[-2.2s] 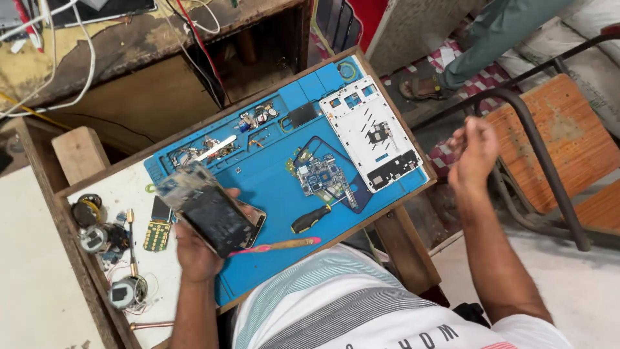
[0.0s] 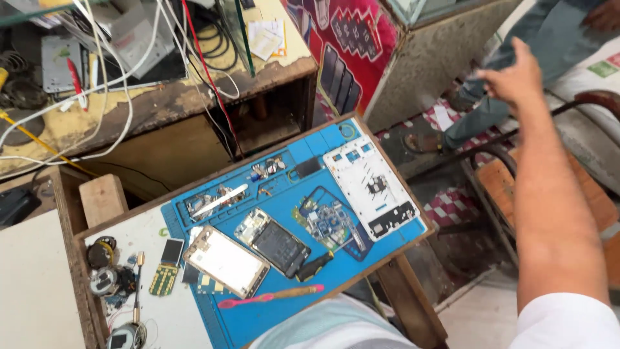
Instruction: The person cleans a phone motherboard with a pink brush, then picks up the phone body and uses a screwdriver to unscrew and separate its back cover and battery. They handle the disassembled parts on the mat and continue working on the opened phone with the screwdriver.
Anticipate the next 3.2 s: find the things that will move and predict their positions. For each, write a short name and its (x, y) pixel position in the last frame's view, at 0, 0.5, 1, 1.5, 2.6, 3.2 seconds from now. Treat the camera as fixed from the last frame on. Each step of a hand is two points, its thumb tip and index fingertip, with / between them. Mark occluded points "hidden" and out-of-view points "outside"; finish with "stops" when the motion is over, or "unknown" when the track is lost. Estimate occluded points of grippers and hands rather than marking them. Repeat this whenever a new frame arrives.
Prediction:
right hand: (472, 71)/(504, 30) (473, 74)/(521, 21) (474, 81)/(515, 34) (469, 91)/(507, 48) (490, 74)/(519, 39) (490, 69)/(510, 51)

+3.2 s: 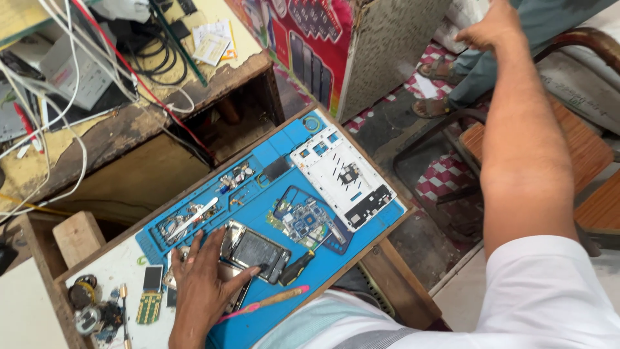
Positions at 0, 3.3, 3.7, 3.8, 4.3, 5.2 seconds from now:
white paper packet: hidden hidden hidden (478, 44) (269, 169) (222, 201)
left hand: (259, 272)/(222, 232) (126, 308)/(91, 288) (138, 296)/(102, 282) (154, 286)/(115, 270) (289, 215)/(274, 188) (235, 224)/(233, 216)

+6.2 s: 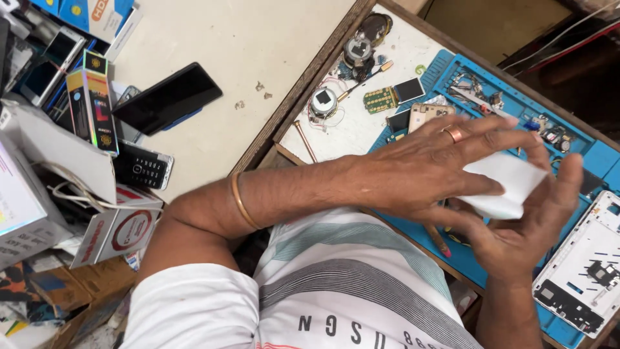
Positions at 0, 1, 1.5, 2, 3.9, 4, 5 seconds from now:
opened phone body with black battery: (470, 191) (470, 191) (470, 191) (470, 191) (471, 157) (470, 158) (491, 157)
white paper packet: (504, 184) (157, 239) (166, 234) (166, 234) hidden hidden hidden
left hand: (475, 230)/(492, 198) (167, 219)/(169, 206) (228, 147)/(229, 99) (378, 149)/(400, 94) unknown
right hand: (452, 207)/(566, 171) (460, 231)/(473, 195) (511, 240)/(536, 206) (463, 229)/(489, 212) (425, 172)/(451, 145) (422, 172)/(449, 144) (443, 177)/(471, 152)

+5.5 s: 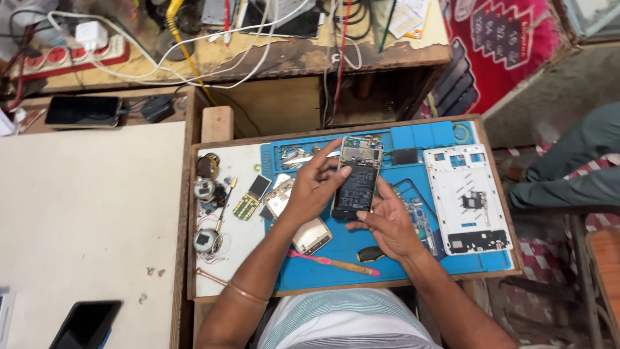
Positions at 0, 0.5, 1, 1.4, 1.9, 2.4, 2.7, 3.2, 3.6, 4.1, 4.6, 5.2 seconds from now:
opened phone body with black battery: (356, 178) (353, 178) (277, 138) (291, 135) (309, 143) (317, 153) (309, 151) (309, 154) (335, 174) (345, 193) (345, 187) (356, 187)
black and yellow screwdriver: (371, 254) (371, 254) (371, 254) (378, 251) (400, 219) (388, 196) (390, 203) (396, 213) (385, 210) (377, 223) (376, 218) (387, 218)
left hand: (343, 175)/(337, 145) (351, 173)/(352, 152) (262, 132)/(267, 119) (296, 137)/(281, 119) (316, 139)/(304, 122) (325, 152)/(315, 130) (312, 147)/(306, 129) (314, 147)/(311, 134) (343, 174)/(341, 151) (343, 179)/(349, 173) (332, 179)/(321, 197) (348, 178)/(350, 193)
right hand: (359, 213)/(364, 170) (372, 203)/(373, 170) (428, 200)/(426, 184) (409, 263)/(395, 240) (417, 230)/(410, 207) (391, 214)/(388, 195) (385, 216)/(392, 199) (392, 213)/(400, 200) (374, 216)/(377, 196) (359, 221)/(355, 213) (353, 219)/(352, 207) (371, 215)/(367, 205)

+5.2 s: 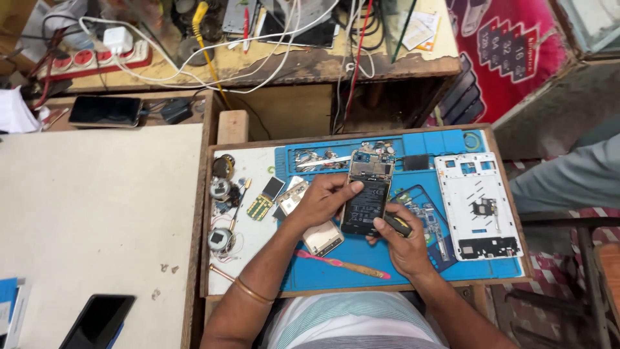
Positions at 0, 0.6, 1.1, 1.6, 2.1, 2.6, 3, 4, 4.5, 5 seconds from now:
opened phone body with black battery: (366, 193) (372, 192) (380, 195) (376, 196) (376, 194) (385, 186) (386, 185) (381, 192) (364, 200) (358, 209)
black and yellow screwdriver: (397, 224) (403, 224) (411, 224) (409, 222) (410, 225) (416, 222) (418, 221) (408, 222) (399, 223) (397, 225)
left hand: (358, 184)/(359, 199) (369, 198)/(362, 219) (376, 205)/(352, 220) (371, 187)/(375, 197) (372, 191)/(371, 201) (380, 212)/(354, 233) (382, 216)/(358, 236) (368, 194)/(357, 205) (358, 204)/(357, 184) (350, 220)/(350, 209)
right hand: (378, 222)/(374, 212) (385, 220)/(382, 210) (391, 218)/(388, 209) (388, 220)/(386, 212) (389, 220)/(385, 213) (399, 214)/(393, 209) (402, 213)/(395, 209) (386, 222)/(385, 209) (374, 231)/(375, 212) (374, 233)/(372, 217)

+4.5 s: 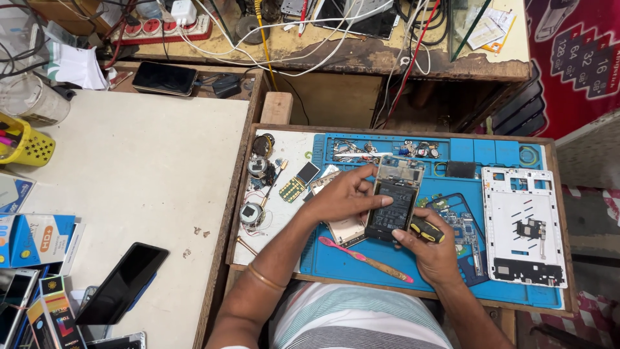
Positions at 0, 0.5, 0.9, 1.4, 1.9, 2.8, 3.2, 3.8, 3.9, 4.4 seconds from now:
opened phone body with black battery: (393, 200) (386, 209) (386, 213) (401, 204) (388, 210) (395, 205) (397, 201) (394, 194) (391, 196) (396, 197)
left hand: (387, 202)/(390, 182) (376, 218)/(377, 206) (374, 219)/(375, 213) (378, 228)/(374, 226) (374, 211)/(365, 221) (387, 192)/(391, 181) (390, 183)/(394, 177) (382, 208)/(387, 200) (381, 212)/(386, 203) (383, 215)/(386, 206)
right hand: (398, 233)/(403, 215) (398, 235)/(399, 219) (398, 234)/(397, 226) (413, 226)/(409, 220) (402, 230)/(400, 223) (405, 226)/(403, 218) (409, 225)/(409, 213) stops

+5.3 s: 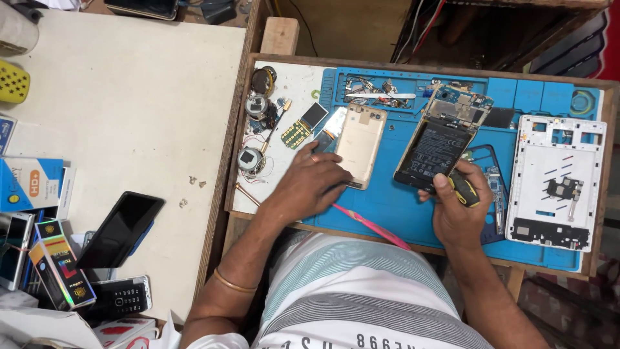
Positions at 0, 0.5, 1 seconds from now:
opened phone body with black battery: (443, 139) (430, 136) (429, 134)
gold phone back cover: (359, 145) (369, 163) (401, 184)
black and yellow screwdriver: (463, 188) (452, 181) (451, 179)
left hand: (345, 188)/(349, 179) (359, 188)/(352, 162) (379, 184)/(384, 170)
right hand: (440, 176)/(445, 164) (430, 173)/(435, 159) (430, 171)/(434, 157)

